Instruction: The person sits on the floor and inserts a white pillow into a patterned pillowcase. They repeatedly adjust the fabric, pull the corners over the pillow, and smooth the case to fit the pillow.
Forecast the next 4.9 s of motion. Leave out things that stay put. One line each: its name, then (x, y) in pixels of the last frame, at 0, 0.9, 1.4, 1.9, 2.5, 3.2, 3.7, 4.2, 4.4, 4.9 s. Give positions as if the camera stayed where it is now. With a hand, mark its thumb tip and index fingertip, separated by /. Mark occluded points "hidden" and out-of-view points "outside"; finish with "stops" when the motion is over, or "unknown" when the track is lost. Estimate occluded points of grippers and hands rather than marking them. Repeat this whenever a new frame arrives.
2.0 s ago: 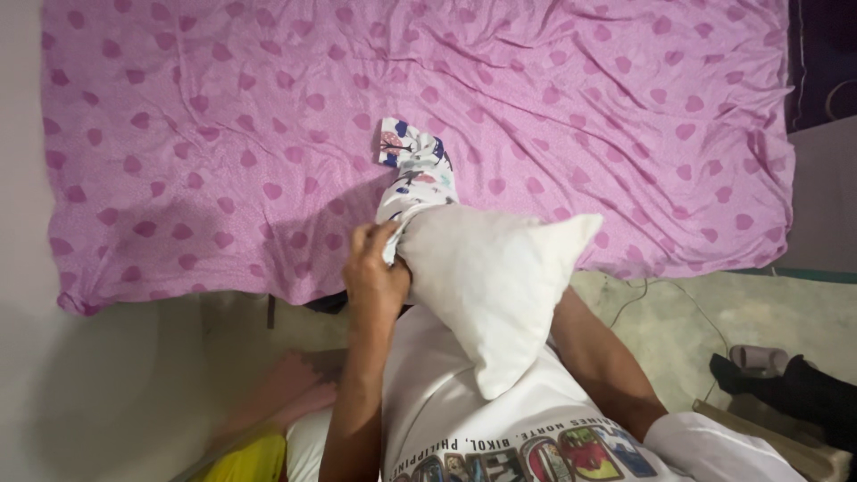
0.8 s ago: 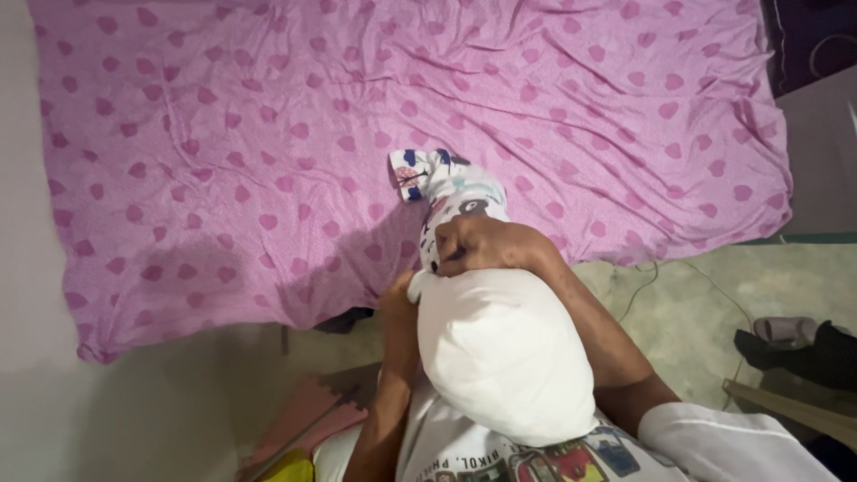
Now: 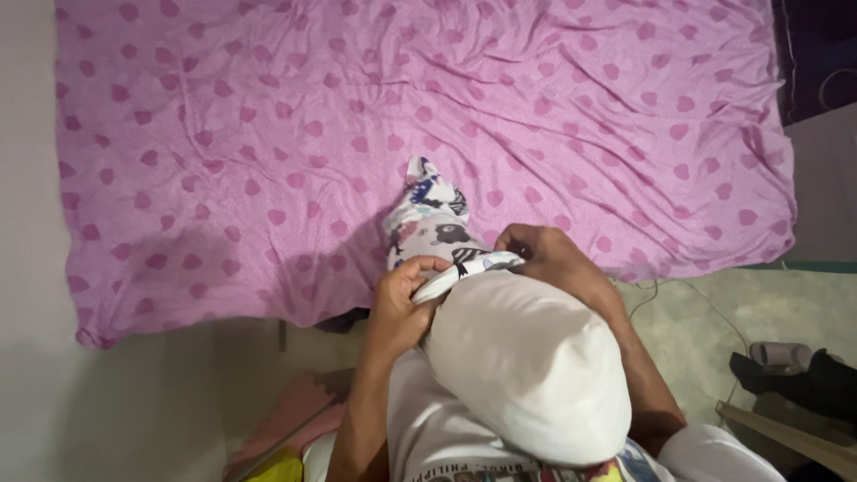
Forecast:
white pillow: (525, 359) (524, 398) (491, 349) (472, 334) (481, 357) (485, 310) (478, 291) (486, 263) (461, 267) (442, 261)
animal-patterned pillowcase: (435, 234) (458, 219) (470, 209) (462, 169) (490, 188) (483, 201) (461, 195) (395, 193) (407, 181) (395, 166)
left hand: (447, 288)/(452, 269) (459, 339)/(440, 291) (435, 277)/(417, 270) (416, 281)/(409, 274) (438, 311)/(437, 292) (436, 265)/(436, 264) (439, 248)/(437, 249) (456, 257)/(446, 262) (419, 241)/(396, 215) (411, 239)/(412, 221)
right hand: (505, 277)/(502, 263) (521, 325)/(495, 286) (484, 268)/(496, 258) (478, 274)/(480, 270) (517, 310)/(505, 305) (500, 289)/(502, 250) (478, 303)/(496, 245) (477, 249)/(483, 225) (463, 259)/(462, 226) (439, 231)/(445, 221)

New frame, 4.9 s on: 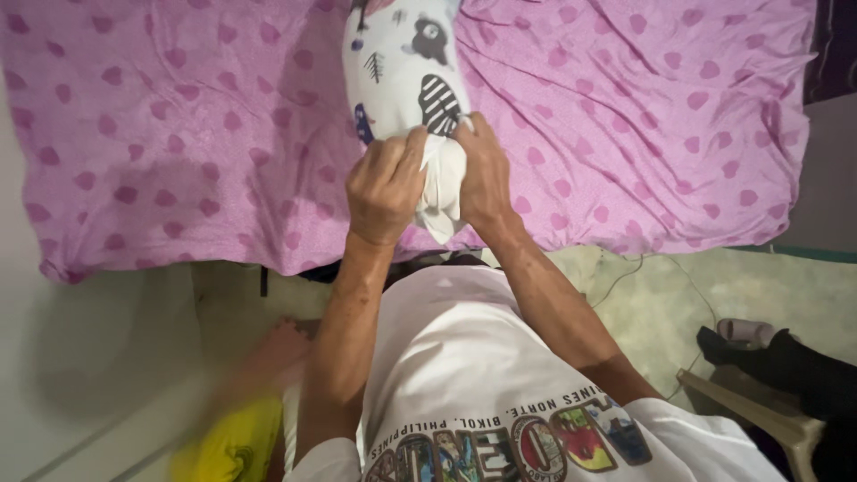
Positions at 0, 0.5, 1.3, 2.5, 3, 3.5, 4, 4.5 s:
white pillow: (443, 181) (425, 193) (422, 181) (434, 190) (414, 181) (435, 160) (391, 155) (384, 133)
animal-patterned pillowcase: (406, 64) (455, 64) (437, 84) (376, 74) (410, 70) (396, 75) (387, 67) (379, 66)
left hand: (414, 149)/(419, 126) (387, 141)/(375, 121) (395, 140)/(395, 133) (424, 129)/(410, 141) (383, 146)/(381, 133) (398, 175)/(401, 144) (381, 143)/(377, 119) (369, 135)/(370, 124)
right hand: (443, 151)/(451, 140) (431, 172)/(447, 158) (424, 202)/(451, 147) (428, 122)/(446, 108) (430, 135)/(442, 130) (459, 113)/(479, 105) (394, 214)/(385, 143) (388, 162)/(390, 126)

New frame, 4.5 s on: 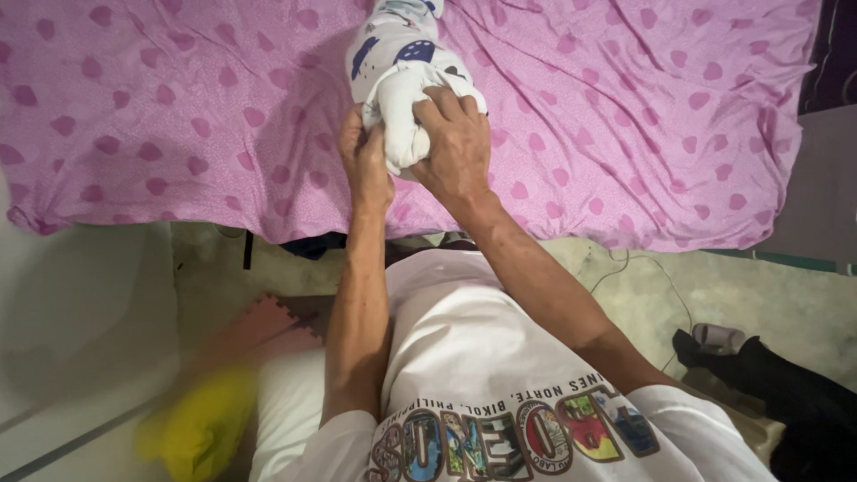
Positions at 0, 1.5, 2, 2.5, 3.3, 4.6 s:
white pillow: (404, 118) (408, 123) (453, 153) (438, 163) (444, 142) (441, 142)
animal-patterned pillowcase: (404, 47) (399, 39) (374, 82) (417, 62) (413, 58) (410, 66)
left hand: (387, 119)/(388, 107) (370, 141)/(367, 91) (427, 168)/(421, 173) (386, 145)/(373, 91) (371, 116)/(369, 96) (380, 128)/(376, 115)
right hand: (408, 148)/(414, 110) (435, 112)/(448, 84) (444, 105)/(454, 84) (441, 132)/(454, 107) (474, 136)/(459, 127) (474, 155)/(492, 108)

